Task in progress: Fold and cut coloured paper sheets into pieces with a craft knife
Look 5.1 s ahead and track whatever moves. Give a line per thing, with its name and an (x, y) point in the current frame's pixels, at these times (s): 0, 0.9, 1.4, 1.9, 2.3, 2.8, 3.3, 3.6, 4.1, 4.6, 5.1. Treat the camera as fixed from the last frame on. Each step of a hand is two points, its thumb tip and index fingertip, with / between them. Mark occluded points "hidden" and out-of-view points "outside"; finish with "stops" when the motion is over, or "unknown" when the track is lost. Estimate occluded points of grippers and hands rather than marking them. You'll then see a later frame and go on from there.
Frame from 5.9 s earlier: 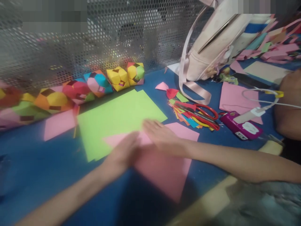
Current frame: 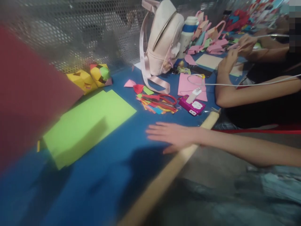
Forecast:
large pink paper sheet: hidden (24, 83) (74, 114) (32, 128) (119, 151) (115, 141) (110, 129) (112, 125) (112, 126) (112, 124) (113, 122)
right hand: (161, 153)/(146, 138) (134, 132)/(125, 121) (124, 96)/(114, 104) (115, 112)/(104, 114) (133, 134)/(128, 137) (136, 131)/(127, 134) (132, 130)/(129, 133) (128, 127)/(128, 130) (132, 124)/(137, 127) (132, 125)/(135, 127) (134, 125)/(138, 126)

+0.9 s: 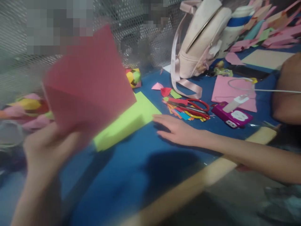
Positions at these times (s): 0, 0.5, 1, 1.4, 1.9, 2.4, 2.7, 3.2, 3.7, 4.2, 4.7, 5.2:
large pink paper sheet: (89, 85) (115, 110) (95, 118) (142, 147) (140, 137) (137, 126) (139, 123) (139, 123) (138, 122) (140, 120) stops
left hand: (80, 134)/(73, 132) (105, 123)/(108, 123) (90, 111)/(91, 105) (115, 158)/(125, 150) (125, 183)/(129, 158) (114, 146)/(119, 143) (119, 140)/(121, 141) (118, 137)/(114, 147) (118, 136)/(118, 141) (119, 131)/(116, 137) stops
right hand: (158, 132)/(151, 121) (155, 99)/(144, 105) (151, 114)/(140, 113) (157, 134)/(151, 136) (159, 132)/(151, 133) (156, 130)/(153, 133) (153, 127)/(152, 130) (156, 124)/(160, 129) (157, 125)/(159, 128) (158, 126)/(161, 127) (157, 125)/(163, 127) (159, 125)/(160, 124)

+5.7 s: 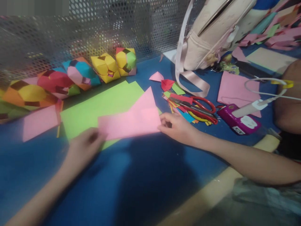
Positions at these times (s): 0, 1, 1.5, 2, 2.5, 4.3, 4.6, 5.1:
left hand: (107, 135)/(101, 140) (105, 135)/(99, 133) (108, 141)/(122, 137) (110, 144)/(122, 140) (137, 153)/(134, 137) (129, 151)/(120, 150) (108, 141)/(102, 148) (117, 128)/(117, 126)
right hand: (160, 126)/(162, 126) (159, 127)/(150, 116) (164, 128)/(146, 132) (164, 128)/(158, 131) (152, 138)/(137, 132) (148, 153)/(140, 141) (166, 137)/(159, 133) (166, 126)/(162, 132)

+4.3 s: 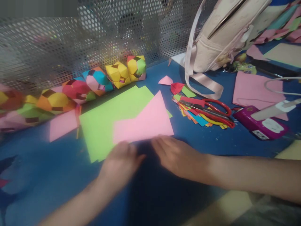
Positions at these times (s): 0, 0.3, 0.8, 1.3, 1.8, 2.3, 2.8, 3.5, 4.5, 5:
red and black craft knife: (205, 112) (205, 112) (205, 112) (205, 112) (205, 112) (205, 112) (205, 112) (197, 106) (186, 126) (188, 131)
left hand: (142, 153)/(132, 151) (122, 143)/(116, 148) (130, 130)/(129, 128) (133, 131)/(131, 124) (147, 157)/(151, 136) (145, 183)/(146, 156) (125, 151)/(130, 148) (131, 133)/(130, 119) (130, 131)/(132, 129) (136, 132)/(141, 124)
right hand: (160, 156)/(152, 143) (178, 139)/(171, 136) (178, 128)/(173, 135) (173, 127)/(170, 130) (157, 169)/(149, 138) (164, 160)/(157, 131) (163, 152)/(157, 136) (209, 111)/(196, 107) (198, 127)/(189, 124) (202, 132)/(191, 128)

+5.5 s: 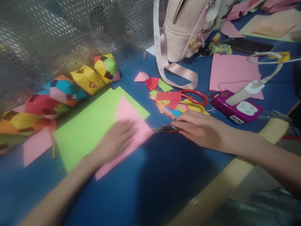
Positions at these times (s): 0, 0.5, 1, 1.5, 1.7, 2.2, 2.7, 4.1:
red and black craft knife: (168, 129) (169, 131) (169, 132) (169, 135) (168, 135) (167, 136) (165, 139) (162, 143)
left hand: (130, 141)/(137, 131) (131, 142)/(139, 135) (131, 142)/(139, 135) (131, 142)/(139, 133) (131, 143)/(139, 133) (131, 144)/(141, 135) stops
right hand: (179, 129)/(174, 129) (180, 133)/(174, 133) (180, 134)/(173, 134) (180, 137)/(172, 134) (180, 138)/(171, 134) (178, 140)/(170, 136) (178, 143)/(170, 137) (173, 149)/(164, 143)

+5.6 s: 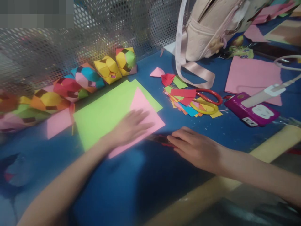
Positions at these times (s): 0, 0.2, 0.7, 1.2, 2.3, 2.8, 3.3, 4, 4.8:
red and black craft knife: (163, 140) (161, 140) (159, 142) (157, 144) (151, 147) (149, 149) (146, 151) (142, 154) (138, 157)
right hand: (174, 145)/(166, 140) (173, 145)/(165, 140) (171, 147)/(164, 141) (168, 149)/(162, 145) (161, 151)/(155, 149) (159, 152)/(154, 151) (155, 155)/(150, 153) (151, 157)/(149, 158) (146, 162)/(147, 163)

